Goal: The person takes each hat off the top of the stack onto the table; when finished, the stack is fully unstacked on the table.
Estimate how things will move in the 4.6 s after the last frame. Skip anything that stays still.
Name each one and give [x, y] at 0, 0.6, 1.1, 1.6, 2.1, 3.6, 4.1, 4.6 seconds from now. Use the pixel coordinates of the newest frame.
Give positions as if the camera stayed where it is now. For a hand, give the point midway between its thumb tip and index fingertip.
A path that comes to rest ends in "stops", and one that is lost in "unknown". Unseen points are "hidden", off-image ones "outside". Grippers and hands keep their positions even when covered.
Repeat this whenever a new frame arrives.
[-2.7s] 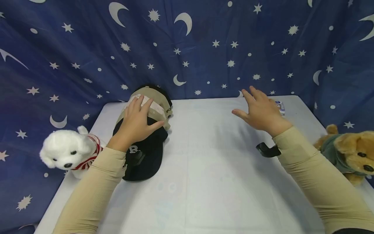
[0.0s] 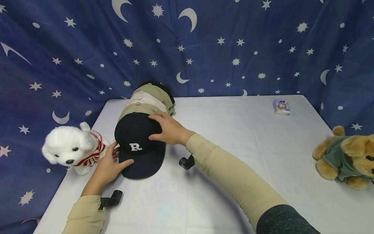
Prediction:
navy cap with white R: [141, 143] [141, 145] [141, 147] [143, 148] [160, 140] [223, 114] [234, 109] [239, 108]
left hand: [124, 150] [124, 151] [124, 153] [126, 154] [139, 149] [198, 130] [211, 123] [219, 120]
right hand: [148, 127] [150, 128] [145, 130] [145, 126] [165, 114] [239, 92] [252, 87] [257, 88]

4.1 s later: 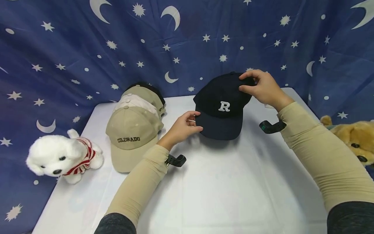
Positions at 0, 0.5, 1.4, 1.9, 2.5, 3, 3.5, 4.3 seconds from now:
navy cap with white R: [221, 106] [227, 104] [235, 102] [236, 101] [240, 99] [243, 98] stops
left hand: [201, 121] [208, 118] [219, 114] [221, 113] [226, 113] [229, 114] [233, 116] [227, 108]
right hand: [239, 83] [243, 84] [249, 81] [250, 79] [252, 77] [252, 76] [254, 80] [254, 80]

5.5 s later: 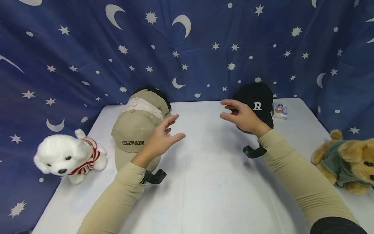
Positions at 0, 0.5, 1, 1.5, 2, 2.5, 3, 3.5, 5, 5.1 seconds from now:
khaki COLORADO cap: [134, 139] [134, 139] [134, 139] [134, 139] [138, 140] [139, 146] [141, 150] [148, 150] [191, 148] [192, 148]
left hand: [180, 124] [150, 128] [125, 133] [118, 137] [119, 139] [120, 143] [124, 146] [131, 145] [170, 145] [172, 145]
right hand: [220, 109] [198, 117] [178, 124] [164, 127] [157, 128] [155, 129] [149, 136] [156, 131] [203, 124] [206, 125]

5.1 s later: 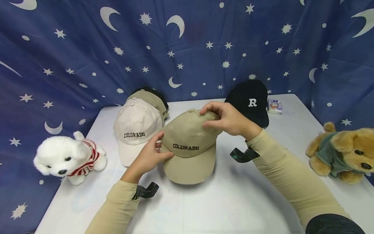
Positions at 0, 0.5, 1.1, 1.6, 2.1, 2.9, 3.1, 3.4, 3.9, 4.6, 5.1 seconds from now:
khaki COLORADO cap: [189, 145] [196, 144] [203, 133] [207, 125] [207, 119] [205, 113] [205, 113] [205, 111] [203, 109] stops
left hand: [170, 143] [177, 140] [185, 131] [187, 132] [188, 129] [189, 122] [190, 120] [190, 119] [189, 117] stops
right hand: [202, 121] [210, 123] [216, 110] [216, 102] [216, 97] [209, 92] [208, 90] [208, 89] [208, 87] [211, 87] [215, 93]

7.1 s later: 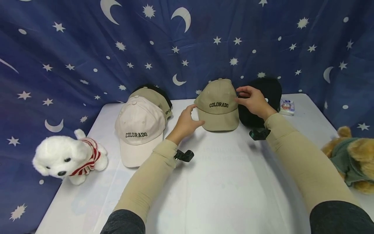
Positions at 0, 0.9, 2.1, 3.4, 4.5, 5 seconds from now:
pale pink COLORADO cap: [140, 132] [140, 132] [140, 132] [137, 136] [150, 140] [165, 142]
left hand: [199, 113] [163, 120] [120, 138] [122, 141] [133, 140] [148, 142]
right hand: [236, 95] [216, 104] [169, 119] [153, 126] [165, 123] [180, 123]

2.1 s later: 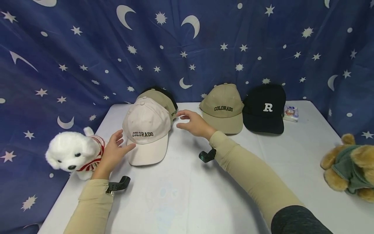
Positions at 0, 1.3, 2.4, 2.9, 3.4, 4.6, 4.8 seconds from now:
pale pink COLORADO cap: [147, 132] [145, 135] [158, 139] [172, 142] [189, 146] [220, 141] [226, 139]
left hand: [127, 137] [130, 139] [141, 139] [155, 141] [171, 143] [197, 144] [202, 144]
right hand: [176, 120] [160, 127] [172, 124] [186, 124] [201, 125] [231, 116] [238, 113]

